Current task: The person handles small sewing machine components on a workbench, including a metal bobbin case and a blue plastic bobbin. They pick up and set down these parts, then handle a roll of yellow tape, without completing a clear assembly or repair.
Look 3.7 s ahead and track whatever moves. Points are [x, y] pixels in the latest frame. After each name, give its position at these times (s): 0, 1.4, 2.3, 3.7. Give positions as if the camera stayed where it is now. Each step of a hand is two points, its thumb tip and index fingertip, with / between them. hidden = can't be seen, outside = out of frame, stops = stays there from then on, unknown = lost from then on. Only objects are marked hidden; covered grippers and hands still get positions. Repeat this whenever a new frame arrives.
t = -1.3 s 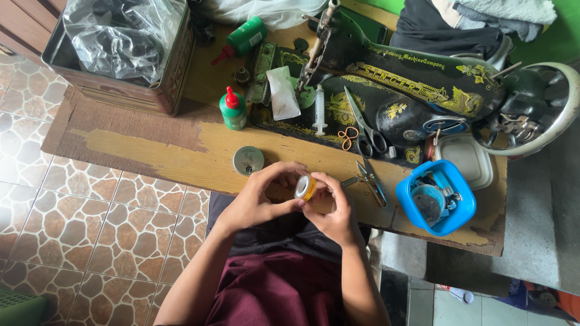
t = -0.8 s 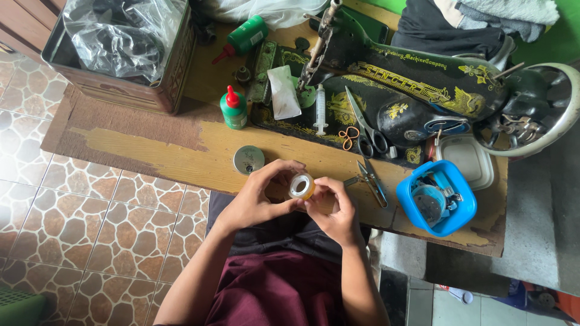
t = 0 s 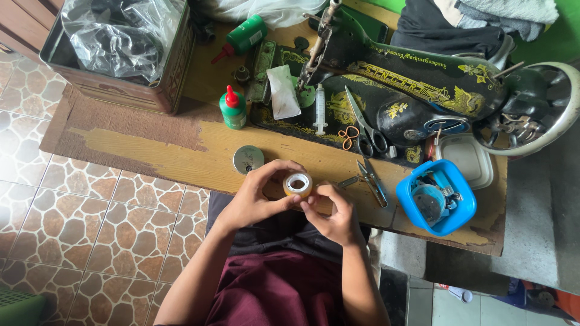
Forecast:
small roll of yellow tape: [298, 186] [309, 187] [314, 193] [304, 190]
left hand: [298, 201]/[300, 171] [301, 202]/[305, 174] [304, 208]/[313, 182] [305, 211]/[302, 178]
right hand: [305, 205]/[313, 198] [317, 199]/[320, 172] [326, 199]/[321, 186] [359, 176]/[364, 174]

